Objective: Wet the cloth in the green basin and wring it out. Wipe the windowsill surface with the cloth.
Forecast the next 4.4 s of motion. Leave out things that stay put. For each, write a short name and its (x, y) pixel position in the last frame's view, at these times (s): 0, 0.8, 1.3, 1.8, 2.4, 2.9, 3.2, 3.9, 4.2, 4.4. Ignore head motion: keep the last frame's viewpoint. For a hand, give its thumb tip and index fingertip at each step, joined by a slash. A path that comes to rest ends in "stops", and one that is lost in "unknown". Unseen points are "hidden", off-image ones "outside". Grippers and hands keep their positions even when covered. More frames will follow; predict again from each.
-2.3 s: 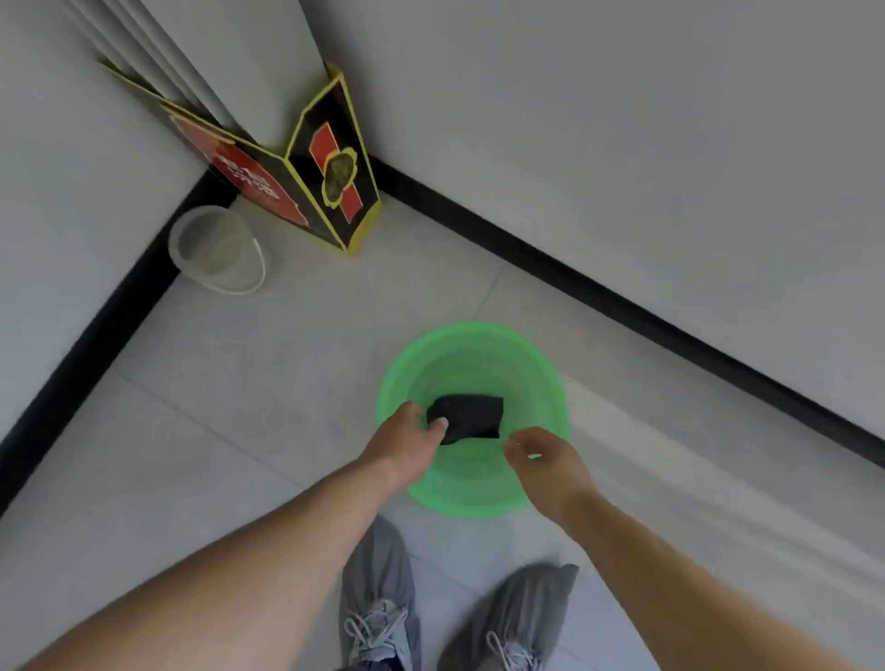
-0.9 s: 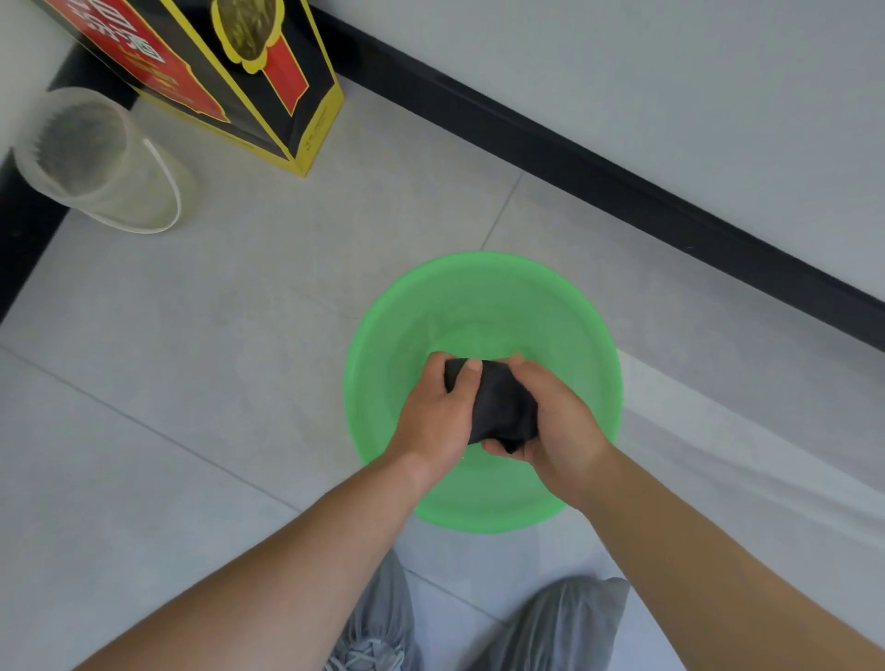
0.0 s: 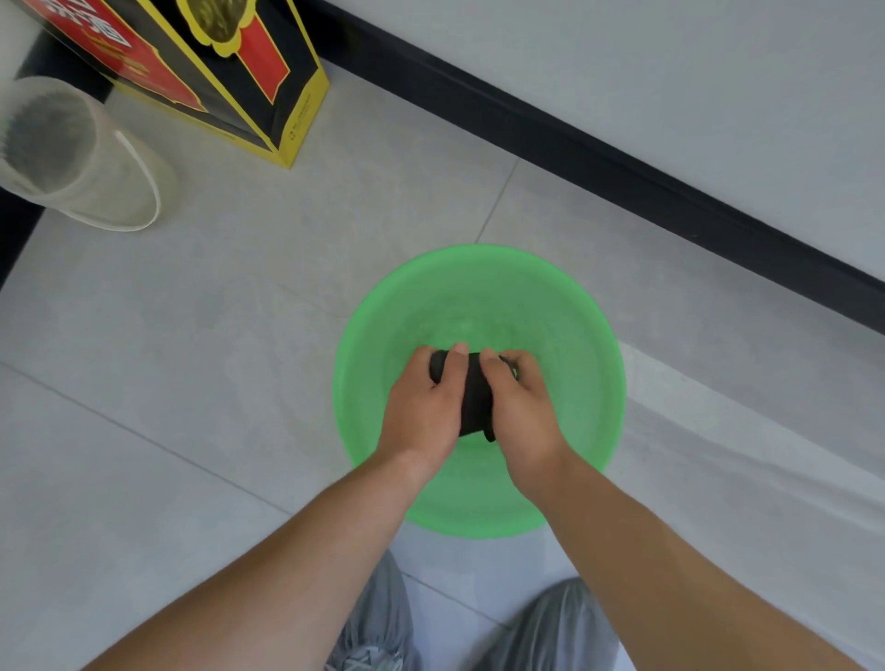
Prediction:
dark gray cloth: (474, 392) (483, 376) (474, 387) (480, 399) (472, 427) (413, 506) hidden hidden hidden hidden
left hand: (461, 344)/(458, 372) (475, 339)/(476, 375) (453, 344)/(458, 370) (454, 339)/(459, 384) (471, 382)/(458, 399) (345, 533)/(328, 375) unknown
right hand: (481, 356)/(485, 372) (484, 343)/(486, 373) (486, 346)/(470, 361) (498, 342)/(501, 378) (478, 384)/(477, 363) (532, 520)/(501, 298) unknown

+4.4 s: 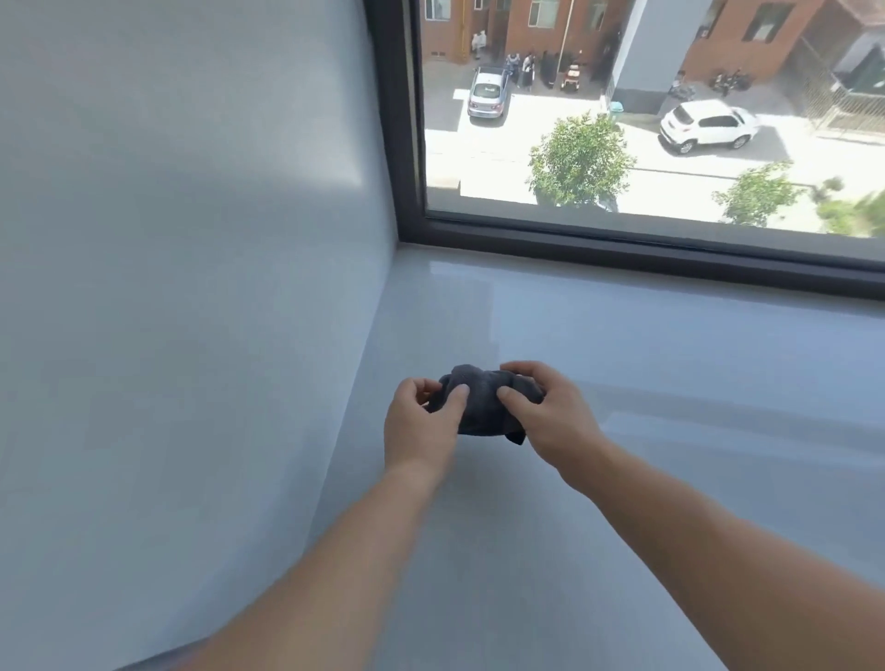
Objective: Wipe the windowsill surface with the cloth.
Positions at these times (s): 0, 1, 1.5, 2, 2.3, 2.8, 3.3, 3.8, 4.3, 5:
dark gray cloth: (484, 401) (429, 331) (405, 275) (455, 274) (473, 279) (445, 302) (455, 366) (395, 339) (433, 315) (455, 405)
left hand: (464, 388)/(444, 389) (437, 399)/(412, 371) (439, 405)/(410, 373) (438, 406)/(410, 375) (438, 405)/(410, 373) (438, 402)/(410, 371) (433, 403)/(403, 377) (440, 463)/(403, 429) (441, 464)/(402, 427) (424, 460)/(399, 435)
right hand: (504, 390)/(501, 368) (440, 348)/(414, 325) (419, 287)/(403, 260) (463, 293)/(451, 265) (481, 295)/(469, 269) (456, 321)/(440, 292) (474, 382)/(446, 358) (416, 351)/(389, 332) (452, 328)/(428, 304) (479, 423)/(447, 396)

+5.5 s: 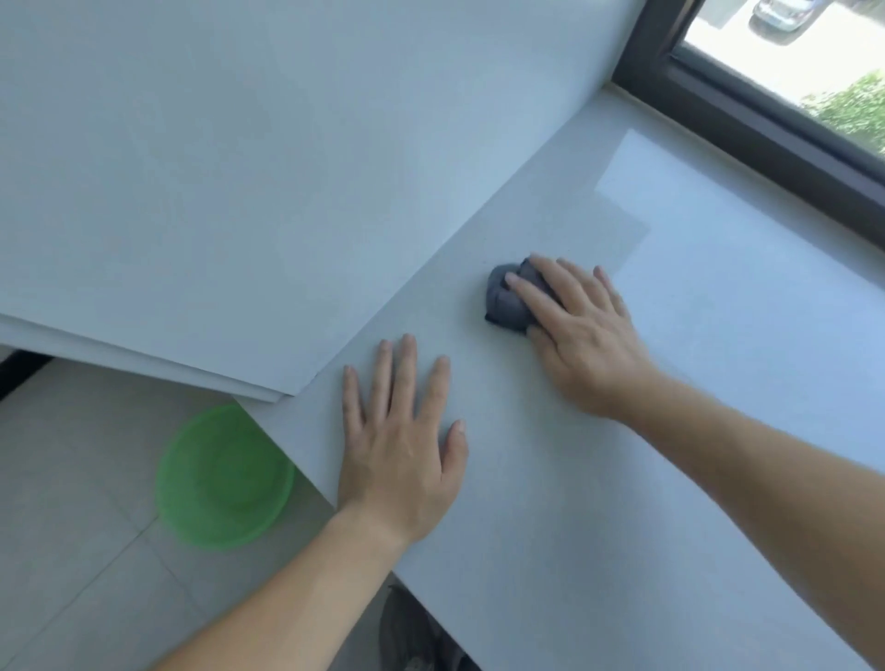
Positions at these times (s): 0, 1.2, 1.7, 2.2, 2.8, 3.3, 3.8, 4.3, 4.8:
dark gray cloth: (519, 296) (550, 358) (602, 348) (541, 324) (427, 293) (456, 376) (541, 378) (487, 298) (396, 353)
left hand: (454, 423)/(433, 360) (449, 417)/(424, 360) (441, 415)/(422, 355) (419, 467)/(384, 411) (421, 469)/(372, 421) (421, 471)/(376, 423) (424, 469)/(382, 425) (468, 565)/(398, 523) (484, 583)/(404, 539)
right hand: (536, 326)/(517, 277) (573, 389)/(549, 344) (615, 384)/(608, 333) (559, 354)/(545, 302) (439, 325)/(422, 274) (487, 403)/(453, 366) (573, 410)/(546, 364) (507, 325)/(484, 277) (420, 377)/(380, 340)

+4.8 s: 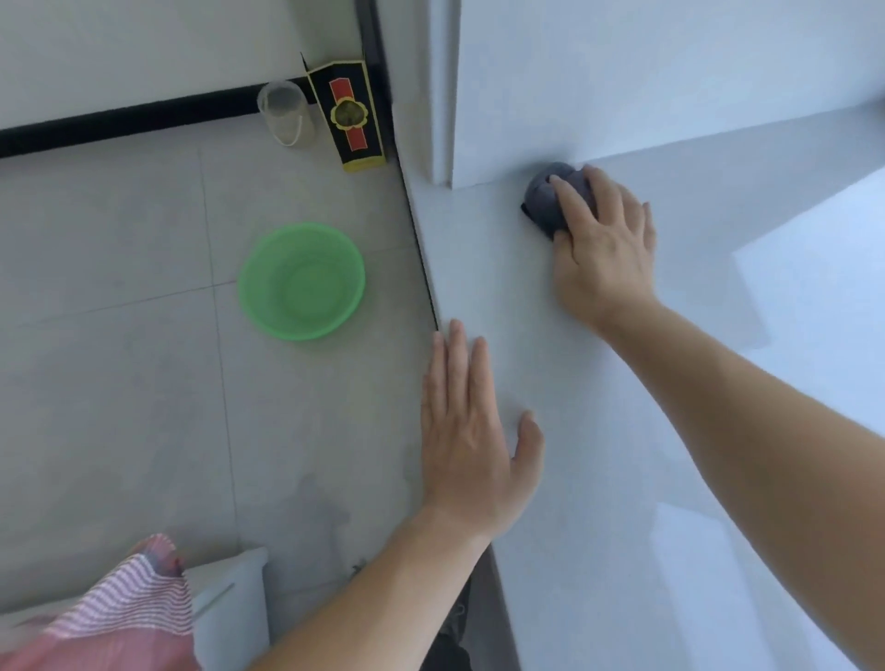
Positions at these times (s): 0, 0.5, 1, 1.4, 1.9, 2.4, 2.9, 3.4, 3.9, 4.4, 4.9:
dark gray cloth: (557, 201) (506, 321) (637, 303) (753, 299) outside outside outside (876, 320) outside (789, 341) (767, 346)
left hand: (519, 413)/(475, 341) (509, 423)/(464, 357) (516, 428)/(486, 350) (628, 328)/(641, 274) (774, 313)/(794, 269) (755, 316)/(778, 272) (752, 311)/(773, 266) (767, 307)/(787, 262) (777, 307)/(799, 261) (679, 311)/(702, 278) (669, 317)/(697, 282)
right hand: (564, 233)/(551, 183) (546, 342)/(506, 305) (651, 340)/(638, 287) (761, 333)/(768, 280) outside outside outside (855, 353)/(875, 320) outside (766, 356)/(800, 321) (749, 372)/(775, 331)

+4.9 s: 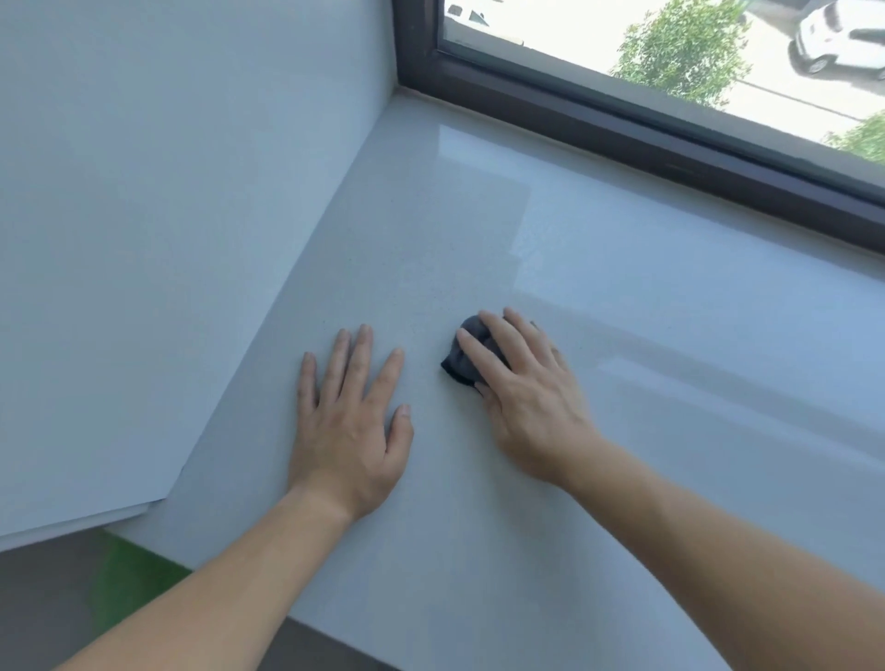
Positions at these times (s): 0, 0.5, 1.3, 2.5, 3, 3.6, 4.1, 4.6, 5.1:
dark gray cloth: (476, 351) (470, 383) (420, 470) (539, 528) (631, 494) (548, 480) (616, 396) (665, 329) (717, 267)
left hand: (399, 409)/(392, 352) (394, 408)/(386, 351) (342, 494)/(352, 435) (380, 500)/(381, 446) (460, 506)/(456, 436) (477, 485)/(477, 431) (530, 458)/(515, 394) (526, 454)/(509, 401) (566, 301)/(557, 253)
right hand: (485, 381)/(469, 335) (489, 411)/(468, 361) (425, 507)/(420, 449) (527, 567)/(542, 507) (613, 518)/(641, 467) (555, 519)/(545, 464) (628, 422)/(619, 375) (668, 357)/(667, 311) (711, 289)/(730, 253)

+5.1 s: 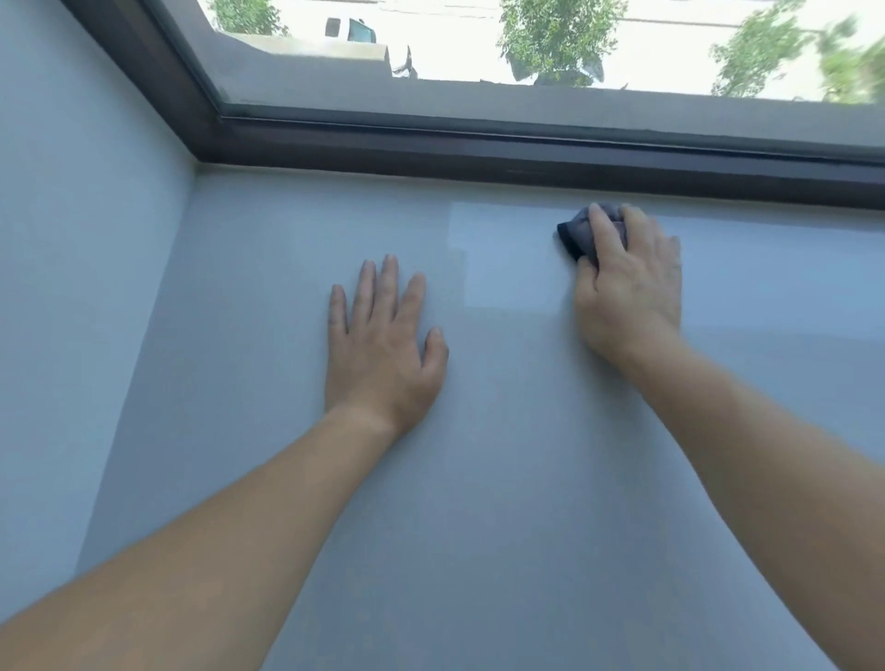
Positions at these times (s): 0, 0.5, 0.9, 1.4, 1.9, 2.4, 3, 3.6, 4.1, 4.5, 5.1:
dark gray cloth: (592, 235) (486, 206) (617, 212) (637, 229) (570, 314) (552, 411) (596, 436) (662, 482) (590, 670) outside outside
left hand: (432, 328)/(411, 272) (433, 330)/(413, 276) (438, 327)/(417, 273) (433, 317)/(413, 264) (431, 311)/(411, 261) (454, 412)/(436, 365) (457, 579)/(432, 494) (456, 600)/(425, 501) (447, 600)/(440, 512) (445, 624)/(441, 540) (590, 582)/(573, 495)
right hand: (591, 262)/(601, 215) (478, 238)/(484, 178) (616, 232)/(623, 190) (624, 251)/(640, 205) (574, 352)/(569, 295) (564, 459)/(545, 393) (621, 474)/(597, 413) (649, 526)/(655, 454) outside/(595, 649) outside outside

